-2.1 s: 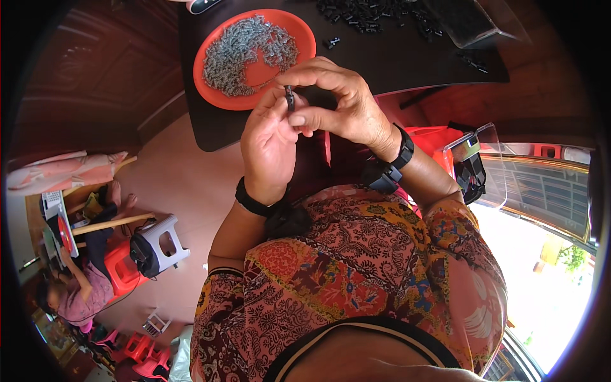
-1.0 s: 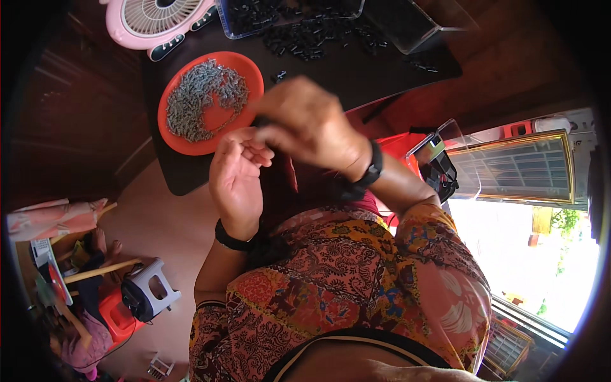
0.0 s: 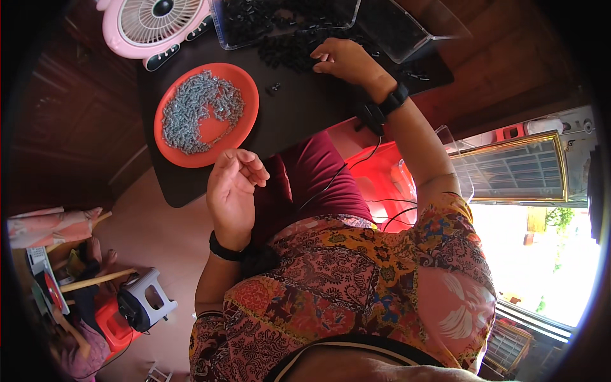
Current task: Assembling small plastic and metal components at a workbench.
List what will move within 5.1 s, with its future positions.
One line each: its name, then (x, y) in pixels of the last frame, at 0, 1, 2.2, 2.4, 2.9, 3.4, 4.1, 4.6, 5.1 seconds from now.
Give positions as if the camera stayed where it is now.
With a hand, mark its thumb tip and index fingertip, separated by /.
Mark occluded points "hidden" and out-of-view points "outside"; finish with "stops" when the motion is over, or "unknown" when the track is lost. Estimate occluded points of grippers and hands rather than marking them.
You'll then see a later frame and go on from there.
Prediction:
black plastic barrel: hidden (260, 157) (215, 175) (215, 175) (215, 171) (229, 161) (235, 162) (224, 166) (232, 166)
small metal spring: hidden hidden hidden hidden (203, 119) (224, 155) hidden hidden hidden
left hand: (229, 159)/(246, 160) (242, 156)/(264, 159) (207, 178)/(222, 179) (207, 179)/(222, 179) (206, 176)/(222, 174) (218, 165)/(237, 160) (223, 165)/(242, 152) (216, 168)/(231, 165) (224, 167)/(238, 163)
right hand: (318, 66)/(315, 56) (269, 151)/(244, 145) (229, 127)/(221, 125) (226, 132)/(221, 130) (212, 118)/(204, 118) (223, 150)/(218, 155) (242, 168)/(227, 161) (332, 49)/(328, 43) (336, 57)/(334, 53)

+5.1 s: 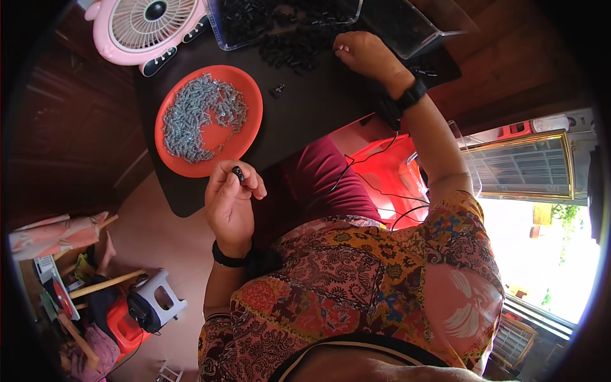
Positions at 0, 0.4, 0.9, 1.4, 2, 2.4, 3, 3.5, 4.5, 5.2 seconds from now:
black plastic plunger: hidden (281, 84) (232, 169) (237, 172) (239, 176) (233, 163) (233, 161) (237, 167) hidden hidden
left hand: (229, 176)/(244, 171) (230, 181)/(246, 177) (227, 183)/(243, 180) (231, 182)/(246, 182) (231, 180)/(246, 172) (226, 170)/(238, 165) (226, 171)/(238, 163) (226, 170)/(238, 161) (209, 180)/(225, 175) (215, 181)/(231, 177)
right hand: (340, 53)/(338, 48) (288, 79)/(277, 77) (238, 164)/(224, 166) (241, 166)/(231, 168) (244, 180)/(235, 170) (250, 179)/(226, 164) (247, 178)/(226, 157) (248, 180)/(229, 160) (362, 7)/(361, 1) (321, 49)/(313, 43)

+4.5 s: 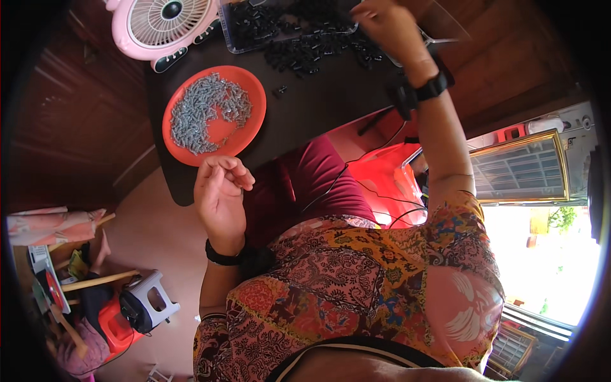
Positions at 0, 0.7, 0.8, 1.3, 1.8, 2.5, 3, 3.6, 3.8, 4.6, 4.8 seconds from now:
black plastic barrel: hidden (317, 55) (306, 62) (262, 127) (273, 157) (291, 222) (306, 227) (300, 233) (296, 234) (261, 229) (245, 229)
left hand: (214, 166)/(230, 163) (219, 169)/(234, 167) (222, 167)/(238, 166) (247, 160)/(262, 157) (255, 186)/(274, 186) (279, 227)/(293, 224) (289, 212)/(303, 214) (286, 222)/(301, 222) (283, 222)/(297, 224) (254, 235)/(266, 228) (237, 233)/(250, 227)
right hand: (364, 17)/(363, 11) (325, 56)/(317, 49) (313, 63)/(304, 55) (271, 126)/(254, 116) (281, 150)/(264, 148) (295, 215)/(278, 211) (320, 239)/(315, 227) (305, 242)/(305, 230) (302, 239)/(303, 227) (291, 193)/(284, 182) (271, 168)/(260, 162)

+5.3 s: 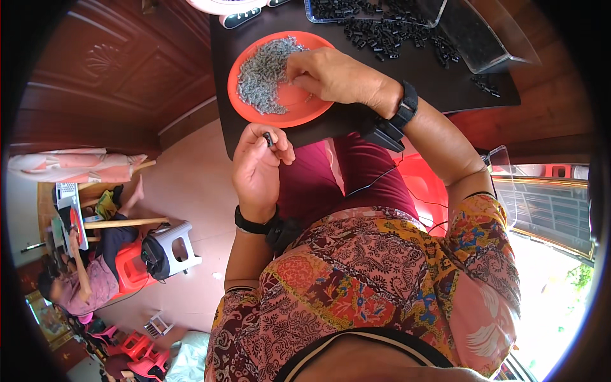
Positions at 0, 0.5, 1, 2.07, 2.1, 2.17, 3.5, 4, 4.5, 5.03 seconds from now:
black plastic barrel: (268, 139) (271, 106) (279, 98) (269, 88) (270, 86) (270, 88) (296, 152) (293, 153) (297, 157) (310, 137)
small metal spring: hidden (285, 73) (275, 88) (274, 88) (275, 88) (275, 89) hidden hidden hidden hidden
left hand: (260, 140)/(271, 138) (269, 107)/(275, 102) (275, 100)/(279, 102) (264, 87)/(273, 86) (264, 87)/(274, 87) (265, 88)/(276, 87) (287, 149)/(300, 145) (284, 152)/(297, 150) (289, 154)/(301, 154) (302, 135)/(316, 136)
right hand: (299, 82)/(294, 77) (290, 67)/(284, 58) (278, 91)/(273, 82) (273, 80)/(265, 72) (274, 80)/(266, 73) (275, 80)/(268, 74) (315, 162)/(306, 137) (405, 71)/(400, 64) (381, 67)/(382, 62) (340, 86)/(327, 82)

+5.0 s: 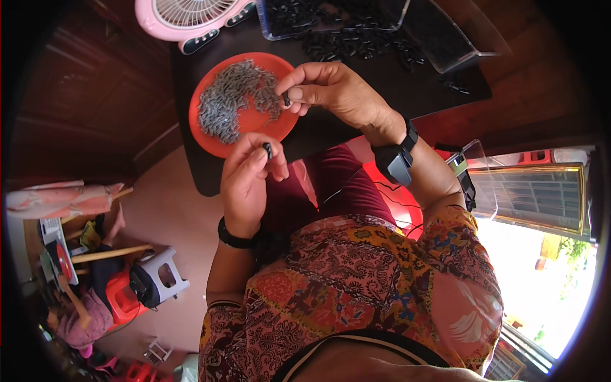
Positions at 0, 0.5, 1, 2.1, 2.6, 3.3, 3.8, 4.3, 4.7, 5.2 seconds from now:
black plastic barrel: (267, 150) (262, 138) (265, 142) (255, 141) (259, 142) (292, 146) (292, 146) (284, 151) (281, 153) (288, 160)
black plastic plunger: (286, 98) (260, 127) (262, 134) (249, 132) (255, 133) (300, 143) (300, 143) (291, 149) (289, 158) (285, 151)
left hand: (259, 149)/(273, 148) (253, 139)/(267, 140) (260, 143)/(268, 144) (247, 141)/(255, 141) (248, 143)/(258, 136) (169, 182)/(195, 159) (199, 181)/(220, 170) (240, 166)/(256, 151) (268, 146)/(282, 141) (270, 149)/(290, 145)
right hand: (291, 95)/(278, 94) (264, 120)/(255, 124) (265, 129)/(262, 127) (260, 155)/(248, 130) (266, 155)/(250, 129) (323, 71)/(315, 50) (305, 149)/(302, 138) (294, 158)/(296, 145) (288, 173)/(289, 147) (292, 175)/(283, 145)

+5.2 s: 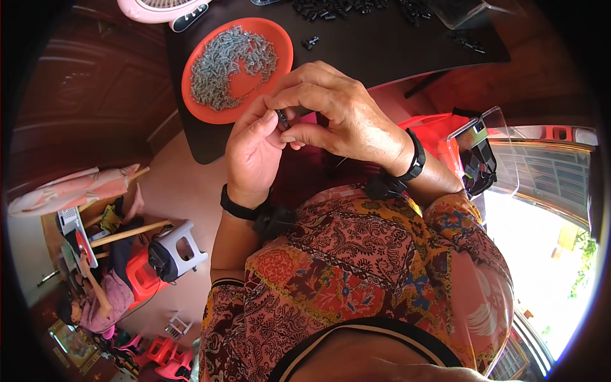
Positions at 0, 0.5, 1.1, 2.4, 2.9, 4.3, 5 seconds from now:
black plastic barrel: hidden hidden hidden hidden (325, 25) hidden (151, 273)
left hand: (263, 111)/(286, 106) (267, 110)/(287, 95) (253, 111)/(277, 99) (259, 121)/(279, 117) (259, 116)/(279, 111) (163, 316)/(169, 312) (156, 275)/(171, 263)
right hand: (289, 137)/(275, 105) (284, 132)/(272, 101) (345, 26)/outside (366, 13)/(363, 7) (335, 28)/(323, 20) (241, 74)/(239, 71) (251, 69)/(250, 62)

